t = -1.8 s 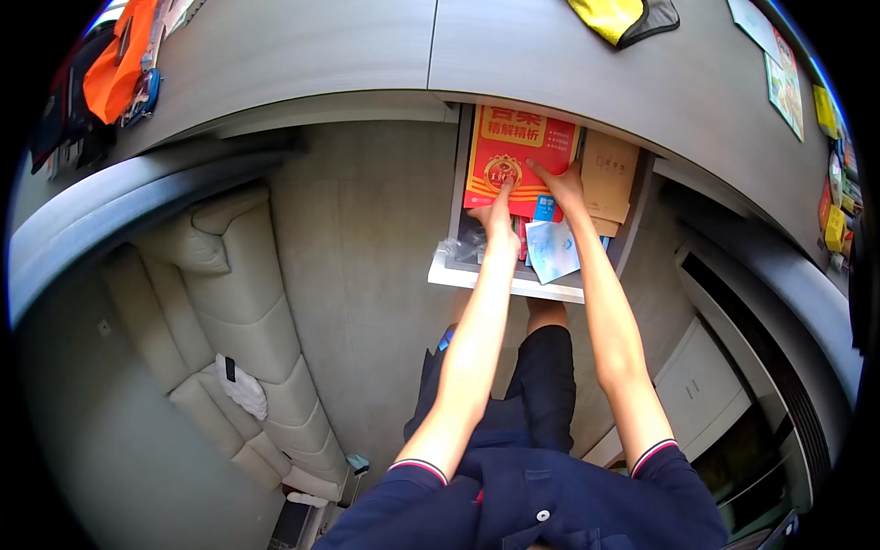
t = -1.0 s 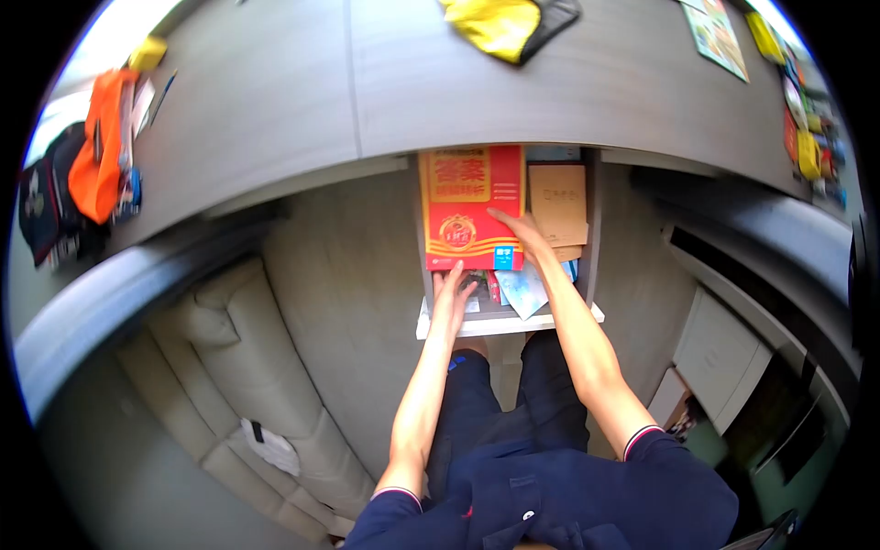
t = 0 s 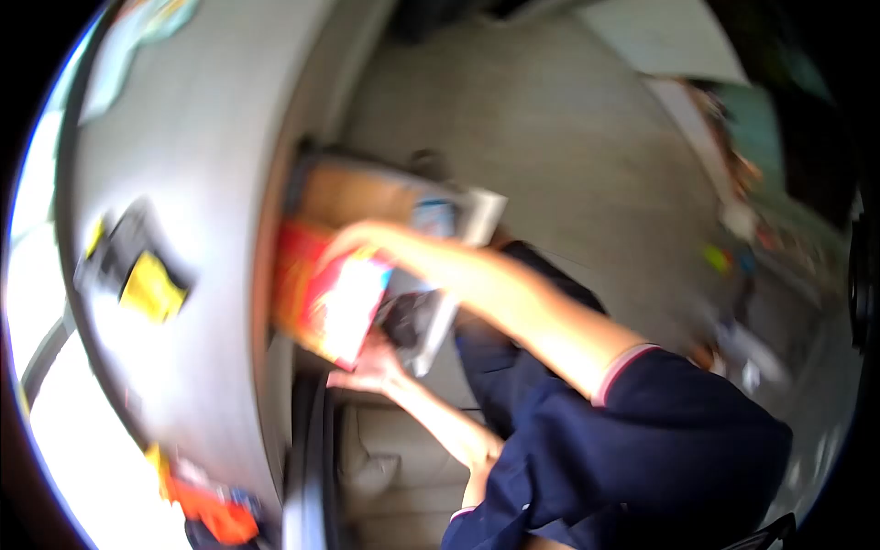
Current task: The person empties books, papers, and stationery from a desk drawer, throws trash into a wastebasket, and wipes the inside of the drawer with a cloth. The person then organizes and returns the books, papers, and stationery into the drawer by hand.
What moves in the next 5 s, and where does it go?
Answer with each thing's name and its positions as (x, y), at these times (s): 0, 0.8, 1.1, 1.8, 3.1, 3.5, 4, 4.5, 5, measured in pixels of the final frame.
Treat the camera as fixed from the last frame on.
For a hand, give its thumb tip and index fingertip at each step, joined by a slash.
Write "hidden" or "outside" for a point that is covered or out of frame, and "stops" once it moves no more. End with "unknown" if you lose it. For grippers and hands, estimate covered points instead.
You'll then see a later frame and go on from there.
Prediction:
stack of red workbooks: (330, 296) (395, 301) (374, 310) (197, 341) (216, 356) (216, 356) (190, 369) (210, 377) (228, 392)
left hand: (330, 384)/(336, 324) (398, 366)/(379, 375) (375, 382)/(360, 378) (172, 433)/(156, 396) (414, 292)/(393, 291) (434, 297)/(417, 292) (373, 294)/(378, 298) (331, 279)/(309, 264) (333, 267)/(310, 276)
right hand: (323, 274)/(312, 275) (425, 291)/(420, 285) (396, 313)/(385, 289) (158, 340)/(161, 309) (330, 260)/(318, 251) (265, 353)/(261, 325) (213, 366)/(206, 351) (175, 309)/(177, 285) (192, 294)/(191, 277)

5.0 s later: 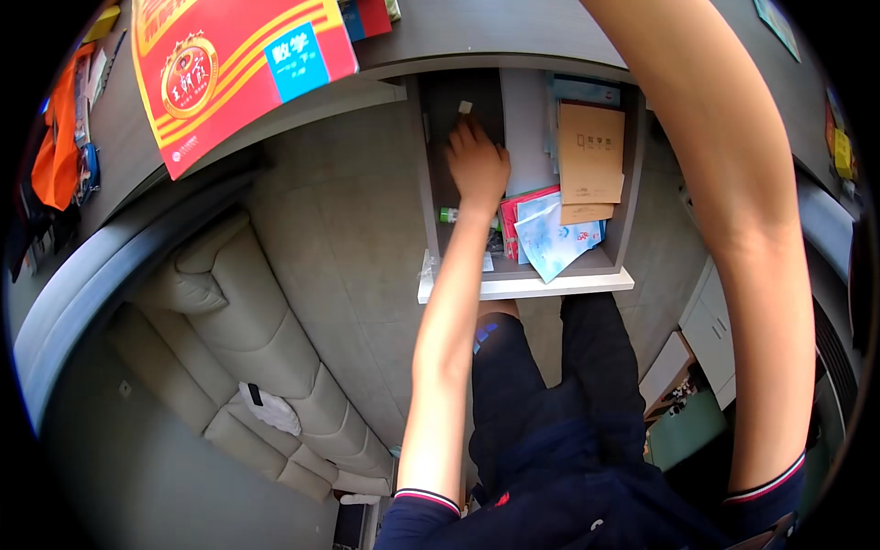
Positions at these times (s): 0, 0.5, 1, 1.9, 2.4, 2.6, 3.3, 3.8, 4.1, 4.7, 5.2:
stack of red workbooks: (234, 48) (225, 25) stops
stack of brown notebooks and papers: (588, 154) (591, 151) (596, 145) (593, 142) (547, 171) (537, 182) (782, 93) (769, 100) stops
bundle of small books and blue packets: (553, 234) (553, 234) (553, 234) (553, 234) (553, 234) (553, 234) (553, 234) (553, 234) (561, 217) (669, 314) (780, 114)
blue pen in clear sleeve: hidden hidden hidden hidden hidden hidden hidden hidden hidden (579, 190) (546, 203)
left hand: (498, 147)/(472, 116) (547, 150)/(500, 148) (559, 128)/(508, 133) (583, 136)/(563, 119) (528, 179)/(520, 162) (508, 203)/(498, 179) (784, 67)/(767, 41) (519, 219)/(481, 196) (547, 234)/(496, 216) (601, 342)/(594, 309) (515, 218)/(522, 200)
right hand: outside (601, 192)/(616, 160) (578, 171)/(608, 143) (588, 178)/(600, 145) (567, 135)/(584, 112) (551, 167)/(574, 114) unknown

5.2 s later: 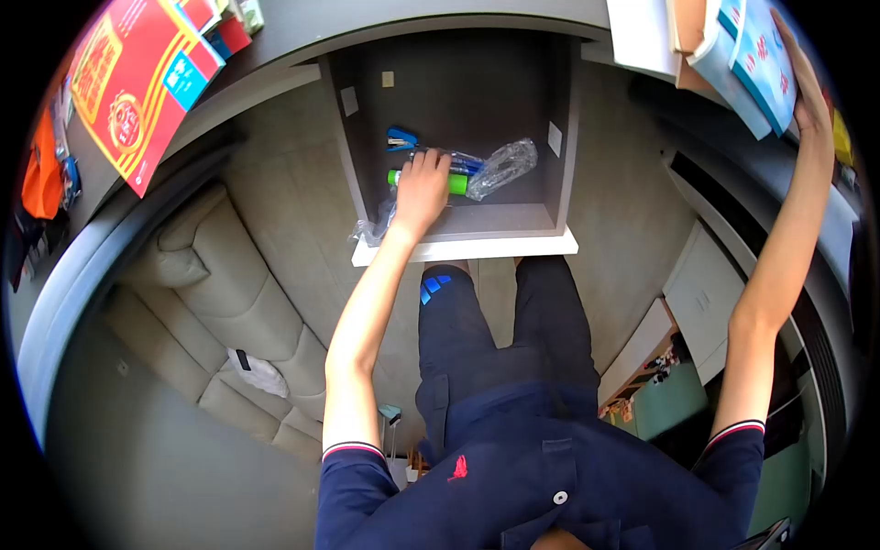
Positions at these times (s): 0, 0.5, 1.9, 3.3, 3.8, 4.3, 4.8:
bundle of small books and blue packets: (749, 62) (757, 29) stops
blue pen in clear sleeve: (465, 162) (458, 117) (850, 232) hidden hidden hidden hidden
crumpled clear plastic wrapper: (502, 168) (502, 168) (682, 381) hidden (615, 499) (545, 499) (513, 500)
clear plastic bag: (381, 220) (381, 220) (673, 371) hidden (615, 505) hidden hidden
left hand: (440, 179)/(446, 161) (441, 141)/(438, 124) unknown

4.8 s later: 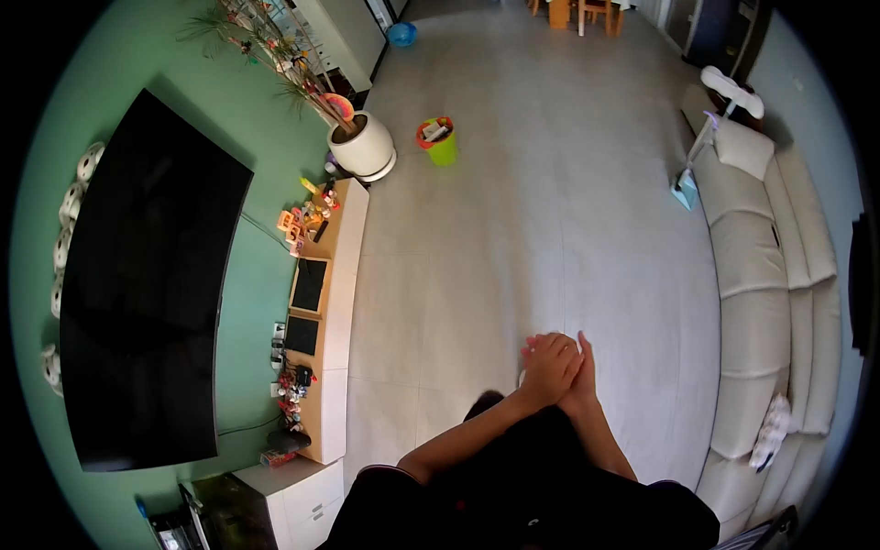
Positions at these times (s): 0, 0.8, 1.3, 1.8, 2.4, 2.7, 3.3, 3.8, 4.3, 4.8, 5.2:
crumpled clear plastic wrapper: (557, 366) (449, 116) (430, 131) (424, 124) hidden hidden hidden hidden hidden hidden hidden
left hand: (577, 363)/(577, 354) (437, 202)/(436, 209) (487, 179)/(495, 187) (527, 217)/(532, 222) (517, 378)/(516, 376) (587, 409)/(585, 404) outside outside outside outside outside
right hand: (577, 337)/(540, 336) (449, 118)/(451, 127) (442, 125)/(441, 134) (450, 118)/(455, 121) (441, 287)/(447, 280) (432, 521)/(432, 516) outside outside outside outside outside

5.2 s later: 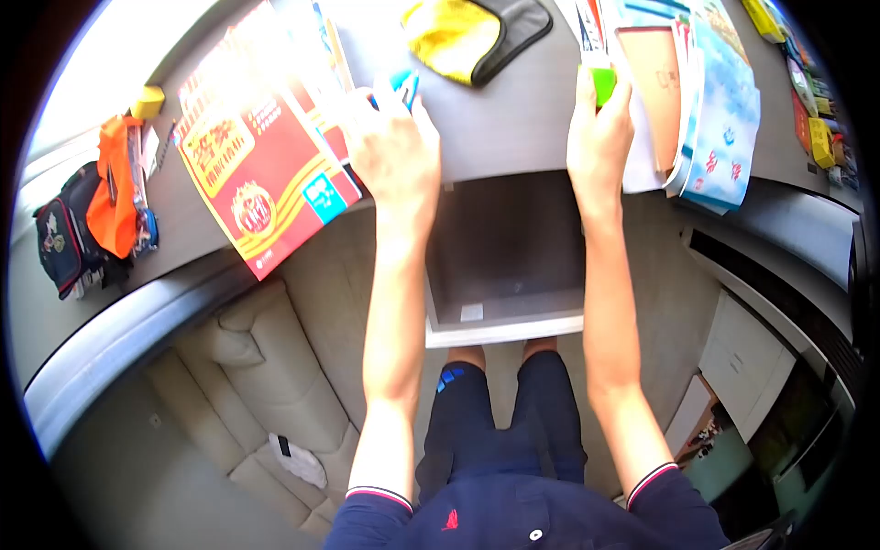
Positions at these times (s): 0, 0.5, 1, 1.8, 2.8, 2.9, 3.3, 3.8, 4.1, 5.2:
yellow and grey cloth: (474, 36) (488, 74) (412, 380) (396, 363) (468, 230) (468, 259) (552, 314) (536, 234) (573, 289) (565, 302)
green-capped marker: (595, 48) hidden hidden outside stops
small white eraser: (449, 183) (449, 183) (449, 183) (572, 83) hidden hidden hidden hidden hidden hidden
left hand: (419, 103)/(388, 78) (489, 0)/outside (409, 378)/(400, 370) (398, 342)/(392, 364) (465, 267)/(474, 245) (465, 293)/(470, 276) (560, 319)/(551, 299) (537, 237)/(531, 223) (582, 308)/(575, 297) (573, 322)/(579, 317)
right hand: (585, 70)/(601, 68) (574, 8)/(583, 1) (458, 198)/(452, 176) (573, 109)/(587, 106) (611, 302)/(610, 299) (611, 308)/(609, 306) (613, 321)/(608, 321) (623, 317)/(607, 313) (624, 316)/(607, 312) (617, 320)/(606, 320)

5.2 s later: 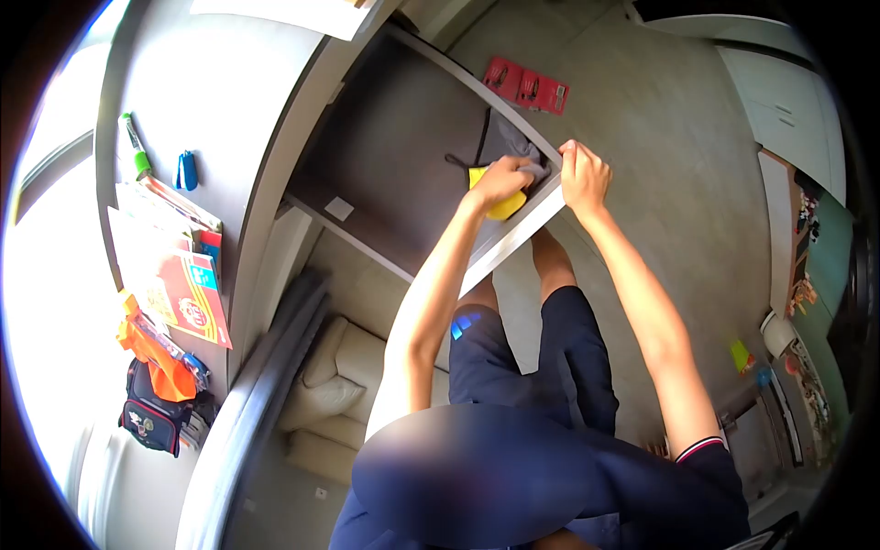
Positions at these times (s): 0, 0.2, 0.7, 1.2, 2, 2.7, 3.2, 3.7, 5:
bundle of small books and blue packets: outside outside outside outside (237, 50) (165, 85) stops
yellow and grey cloth: (506, 168) (497, 279) (402, 105) (402, 123) (403, 117) (334, 168) (381, 165) (498, 168) (459, 209)
left hand: (526, 182)/(537, 171) (484, 268)/(515, 253) (415, 109)/(376, 86) (411, 101)/(379, 82) (429, 129)/(429, 98) (334, 152)/(310, 148) (376, 147)/(351, 148) (509, 181)/(515, 165) (463, 202)/(450, 205)
right hand: (570, 143)/(564, 152) (569, 144)/(564, 153) (619, 45)/(583, 38) outside (191, 41)/outside (494, 188)/(497, 178) (521, 207)/(512, 178) (510, 204)/(508, 169) (571, 182)/(594, 162)

